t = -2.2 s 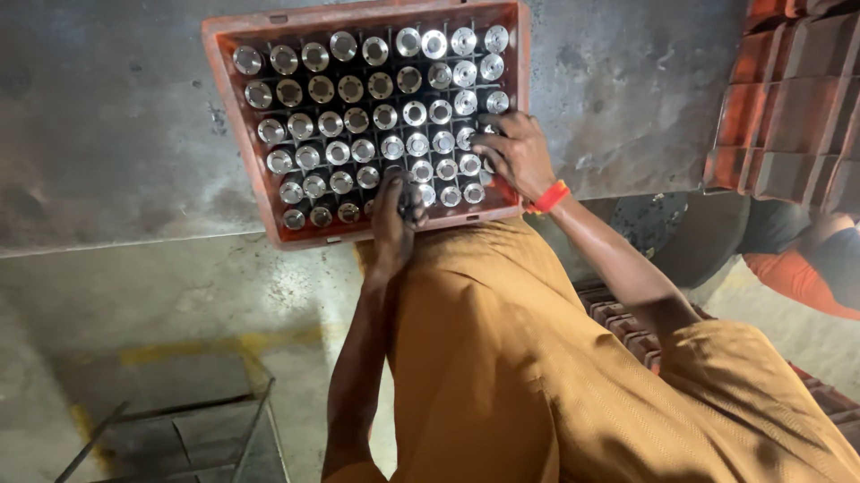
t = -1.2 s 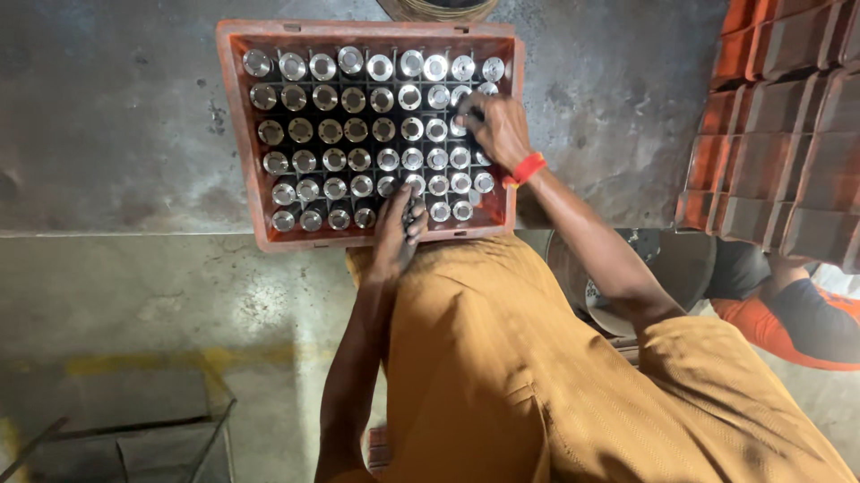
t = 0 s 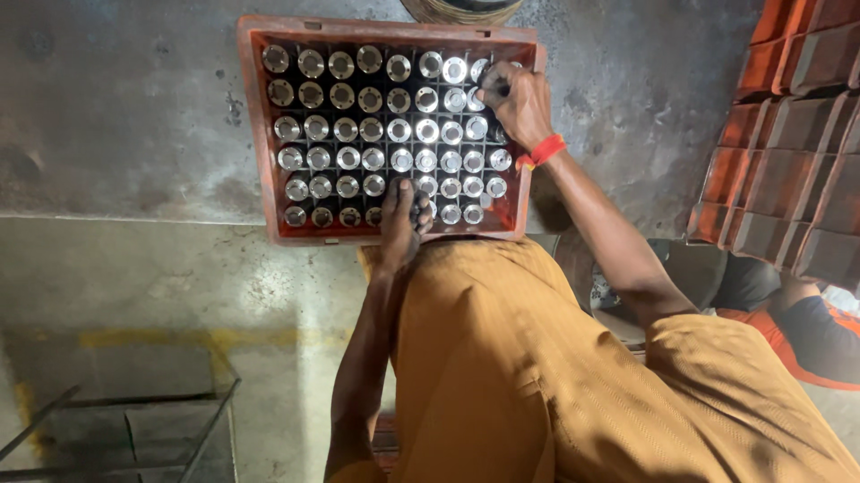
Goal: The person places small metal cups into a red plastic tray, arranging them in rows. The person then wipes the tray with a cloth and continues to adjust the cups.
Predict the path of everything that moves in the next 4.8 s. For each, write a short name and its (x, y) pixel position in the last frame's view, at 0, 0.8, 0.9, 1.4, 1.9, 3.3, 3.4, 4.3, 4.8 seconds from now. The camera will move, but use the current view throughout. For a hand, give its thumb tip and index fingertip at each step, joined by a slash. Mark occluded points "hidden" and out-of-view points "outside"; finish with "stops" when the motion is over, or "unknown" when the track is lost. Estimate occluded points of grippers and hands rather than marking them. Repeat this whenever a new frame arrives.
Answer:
left hand: (404, 182)/(417, 190) (419, 194)/(429, 200) (415, 196)/(423, 203) (436, 193)/(441, 180) (429, 190)/(440, 196) (428, 187)/(442, 176) (432, 186)/(448, 175) (405, 192)/(416, 194) (426, 204)/(435, 198)
right hand: (476, 94)/(486, 86) (489, 97)/(493, 92) (486, 74)/(491, 68) (456, 200)/(450, 181) (500, 168)/(501, 161) (504, 161)/(504, 149) (503, 178)/(502, 165) (513, 139)/(499, 115) (447, 216)/(444, 201)

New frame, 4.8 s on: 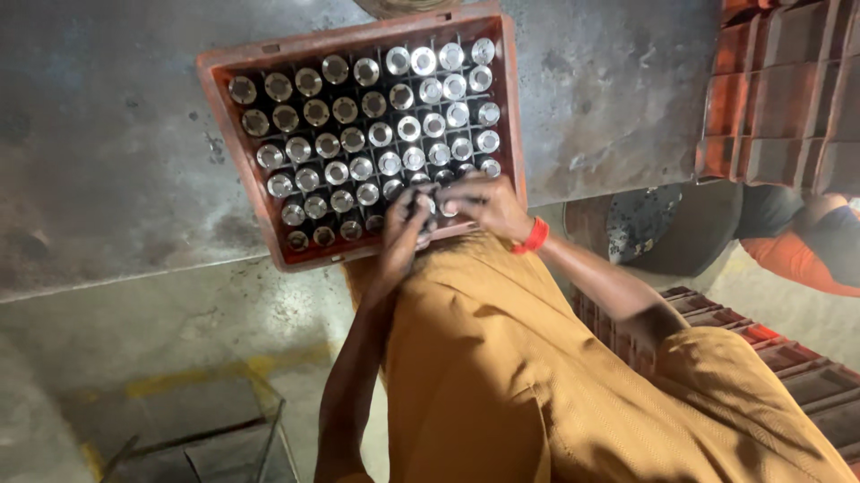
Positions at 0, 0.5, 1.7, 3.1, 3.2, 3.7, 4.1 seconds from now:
pale greenish cylindrical tapping block: hidden hidden outside (535, 161) (541, 172) (528, 122) (516, 100)
handful of small dark metal cups: (419, 215) (400, 216) hidden hidden hidden hidden hidden
left hand: (425, 197)/(433, 188) (395, 191)/(406, 189) (292, 224)/(286, 211) (228, 225)/(230, 229) (228, 227)/(222, 231) (235, 239)/(224, 240) (239, 235)/(233, 236)
right hand: (448, 204)/(442, 190) (488, 68)/(487, 49) outside (519, 185)/(534, 168) (511, 193)/(516, 183) (510, 144)/(521, 121) (514, 114)/(530, 77)

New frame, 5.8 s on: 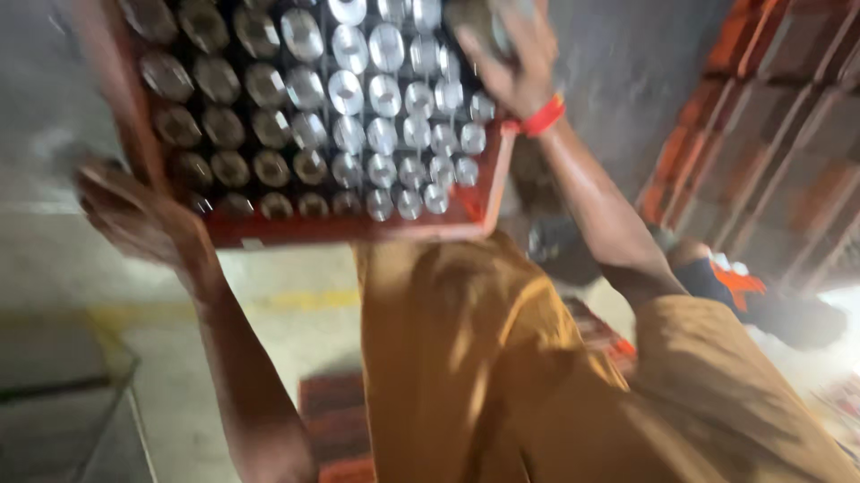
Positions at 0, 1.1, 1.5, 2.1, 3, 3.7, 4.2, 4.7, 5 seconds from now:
pale greenish cylindrical tapping block: hidden (453, 102) (492, 143) (434, 181) (466, 202) (418, 240) (444, 173) (384, 188) (416, 140)
left hand: (108, 166)/(89, 162) (99, 165)/(77, 156) (98, 162)/(64, 155) (98, 155)/(81, 143) (113, 144)/(71, 143) (143, 149)/(96, 154) (153, 142)/(94, 150) (145, 154)/(96, 151) (128, 150)/(107, 149)

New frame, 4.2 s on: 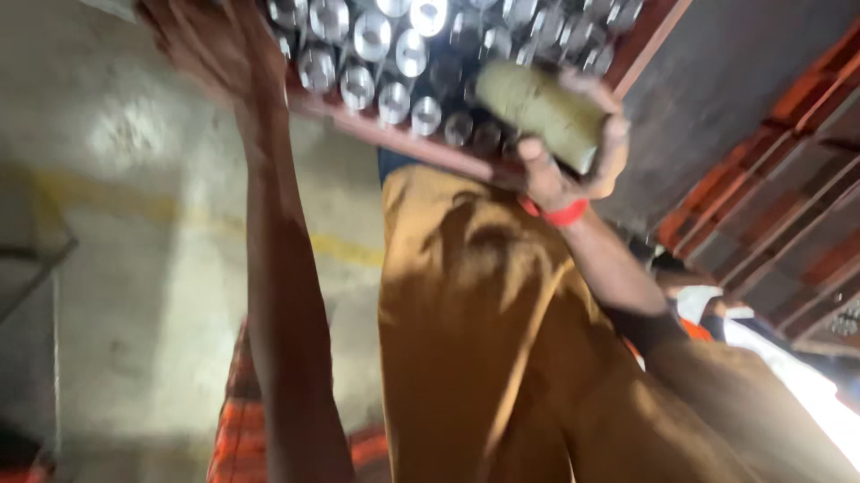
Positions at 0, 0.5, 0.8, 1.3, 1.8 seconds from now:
pale greenish cylindrical tapping block: (540, 115) (480, 108) (545, 60) outside outside
right hand: (474, 130)/(509, 101) (465, 150)/(482, 126) (501, 97)/(553, 60) (485, 12)/outside outside

